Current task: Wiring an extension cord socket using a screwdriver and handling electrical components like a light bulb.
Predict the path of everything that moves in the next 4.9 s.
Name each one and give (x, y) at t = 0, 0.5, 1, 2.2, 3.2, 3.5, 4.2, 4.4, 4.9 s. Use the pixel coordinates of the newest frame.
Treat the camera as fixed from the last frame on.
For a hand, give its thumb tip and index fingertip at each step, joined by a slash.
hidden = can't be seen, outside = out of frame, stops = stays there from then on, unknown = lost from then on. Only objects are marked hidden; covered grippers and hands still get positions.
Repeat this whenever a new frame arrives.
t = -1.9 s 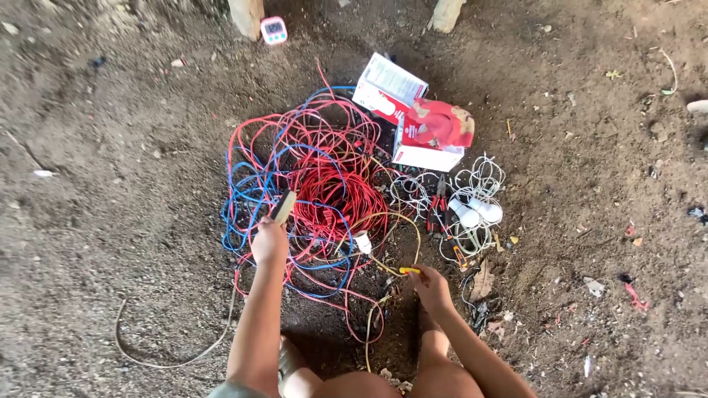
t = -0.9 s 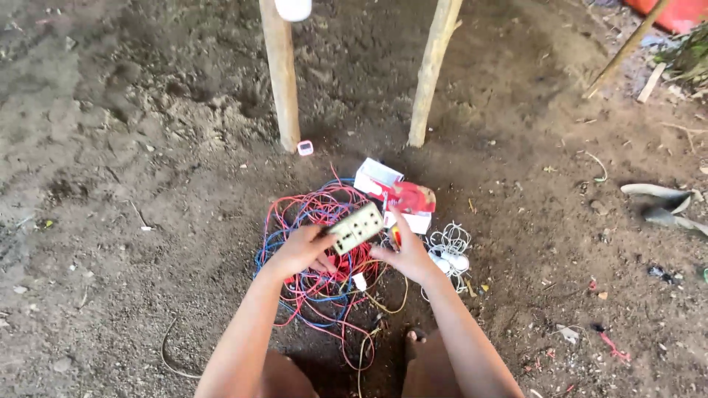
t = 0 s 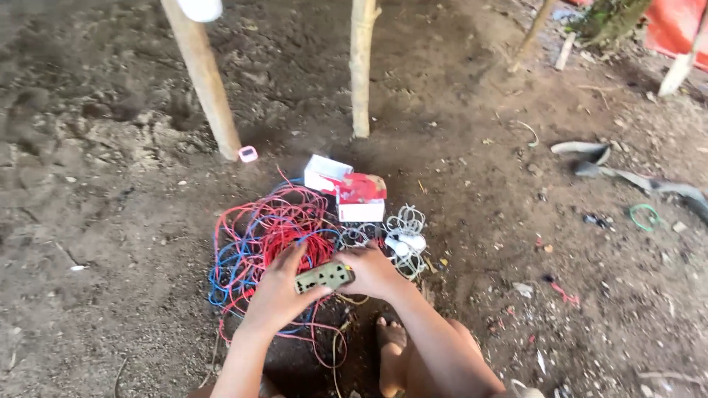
beige multi-outlet socket block: (324, 279) (323, 257) (357, 234) (345, 228) (336, 235) (344, 235) (331, 239) (335, 242) (339, 244)
yellow and red screwdriver: (348, 269) (360, 239) (446, 244) (392, 235) (383, 224) (389, 219) (378, 239) (381, 239) (388, 241)
left hand: (332, 288)/(306, 239) (331, 276)/(310, 246) (357, 251)/(347, 221) (346, 245)/(336, 215) (338, 251)/(329, 223) (345, 253)/(334, 224) (331, 254)/(322, 228) (334, 259)/(327, 231) (338, 259)/(332, 235)
right hand: (335, 290)/(331, 265) (334, 272)/(336, 224) (458, 223)/(449, 207) (378, 240)/(376, 229) (368, 233)/(369, 225) (371, 227)/(382, 208) (379, 247)/(375, 242) (381, 249)/(379, 243) (375, 245)/(380, 235)

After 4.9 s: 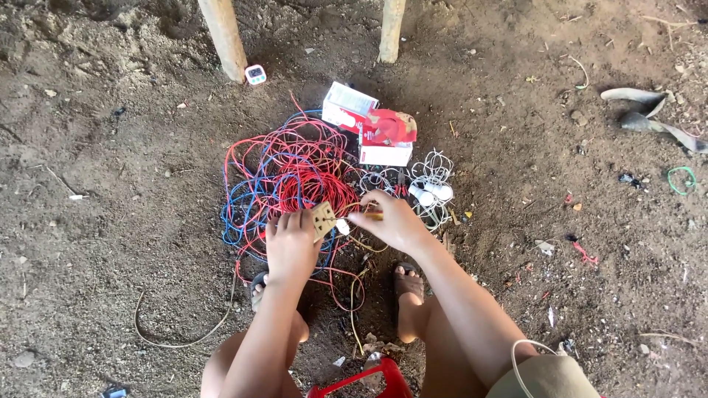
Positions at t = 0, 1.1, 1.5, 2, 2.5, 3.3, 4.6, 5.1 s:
beige multi-outlet socket block: (316, 223) (291, 223) (303, 216) (308, 221) (311, 218) (307, 220) (304, 219) (301, 218)
yellow and red screwdriver: (365, 214) (345, 213) (349, 211) (358, 208) (359, 194) (356, 207) (351, 213) (347, 213)
left hand: (317, 239)/(308, 214) (296, 242)/(278, 216) (304, 236)/(290, 207) (309, 239)/(300, 209) (313, 237)/(299, 207) (308, 239)/(295, 208) (304, 238)/(293, 208) (301, 237)/(290, 207)
right hand: (351, 219)/(357, 209) (337, 217)/(345, 218) (352, 225)/(357, 209) (347, 215)/(357, 218) (358, 196)/(368, 181) (351, 207)/(362, 204) (346, 221)/(353, 211) (350, 224)/(353, 216)

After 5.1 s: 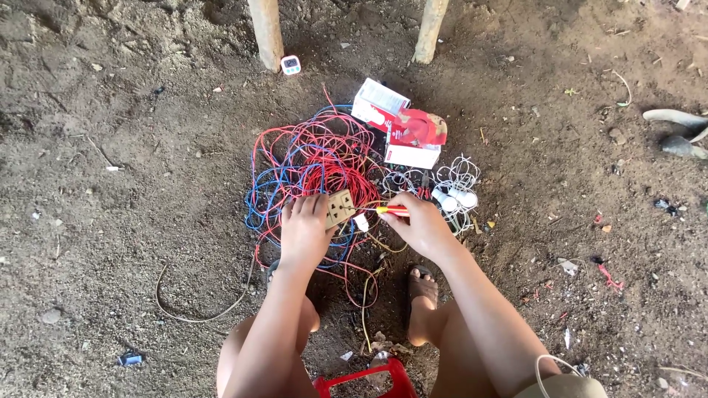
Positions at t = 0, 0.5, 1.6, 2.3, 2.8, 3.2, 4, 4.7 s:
beige multi-outlet socket block: (334, 210) (337, 211) (333, 209) (305, 191) (314, 193) (318, 194) (318, 195) (323, 198)
left hand: (332, 229)/(324, 198) (335, 230)/(328, 198) (332, 228)/(326, 197) (318, 206)/(284, 187) (321, 207)/(297, 189) (321, 206)/(305, 188) (317, 207)/(306, 189) (320, 211)/(312, 192)
right hand: (384, 220)/(388, 212) (382, 212)/(389, 210) (384, 212)/(396, 232) (378, 214)/(381, 208) (383, 211)/(386, 199) (378, 220)/(385, 198) (384, 214)/(380, 204) (383, 215)/(384, 204)

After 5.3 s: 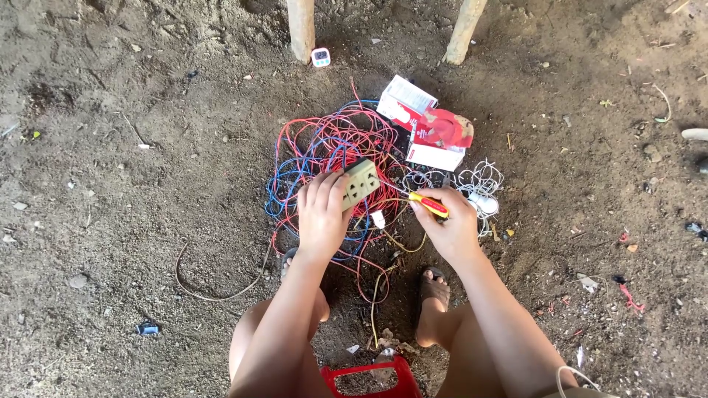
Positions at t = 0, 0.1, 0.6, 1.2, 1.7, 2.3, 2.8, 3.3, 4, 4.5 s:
right hand: (416, 203)/(419, 194) (415, 205)/(419, 188) (400, 216)/(402, 198) (413, 206)/(413, 201) (417, 203)/(417, 198) (405, 212)/(416, 206) (424, 199)/(424, 182) (410, 211)/(412, 197) (418, 201)/(416, 200) (409, 208)/(413, 202)

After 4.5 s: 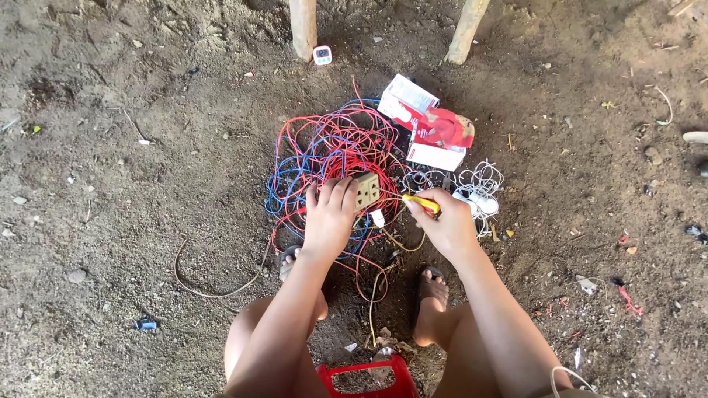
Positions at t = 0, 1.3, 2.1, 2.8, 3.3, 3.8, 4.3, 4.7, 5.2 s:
beige multi-outlet socket block: (360, 192) (358, 193) (361, 194) (362, 196) (360, 199) (359, 198) (357, 196) (356, 195) (342, 192)
left hand: (356, 209)/(353, 181) (356, 212)/(352, 182) (358, 213)/(352, 183) (359, 213)/(354, 185) (356, 210)/(356, 187) (350, 204)/(356, 186) (348, 203)/(355, 185) (346, 203)/(353, 185) (337, 208)/(337, 179)
right hand: (410, 206)/(414, 200) (411, 209)/(410, 202) (412, 204)/(410, 196) (416, 202)/(418, 207) (420, 204)/(426, 219) (405, 214)/(413, 211) (406, 218)/(415, 209) (406, 217)/(412, 211) (419, 207)/(422, 199)

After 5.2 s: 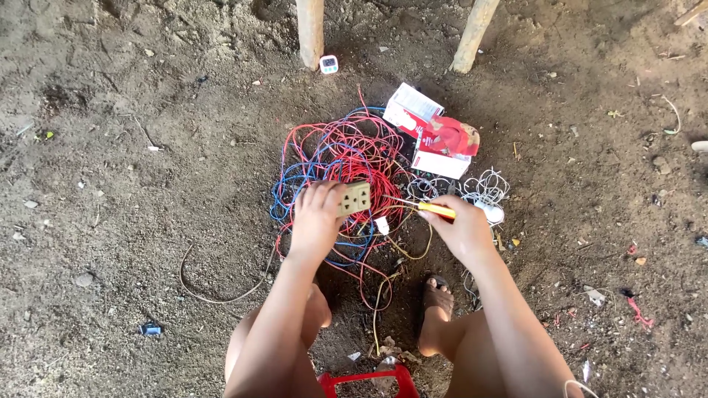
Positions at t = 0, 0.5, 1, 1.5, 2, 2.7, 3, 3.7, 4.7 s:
beige multi-outlet socket block: (348, 200) (355, 204) (357, 202) (358, 197) (360, 196) stops
yellow and red screwdriver: (425, 206) (411, 209) (411, 209) (425, 202) (423, 201) stops
left hand: (343, 217)/(343, 188) (349, 222)/(350, 190) (351, 221)/(352, 189) (351, 214)/(350, 184) (357, 213)/(353, 184) (358, 217)/(354, 186) stops
right hand: (425, 217)/(428, 208) (412, 220)/(414, 209) (409, 220)/(406, 209) (425, 202)/(424, 200) (426, 201)/(423, 199) (413, 217)/(411, 201) (415, 211)/(414, 210) (411, 213)/(410, 202) (416, 207)/(411, 201)

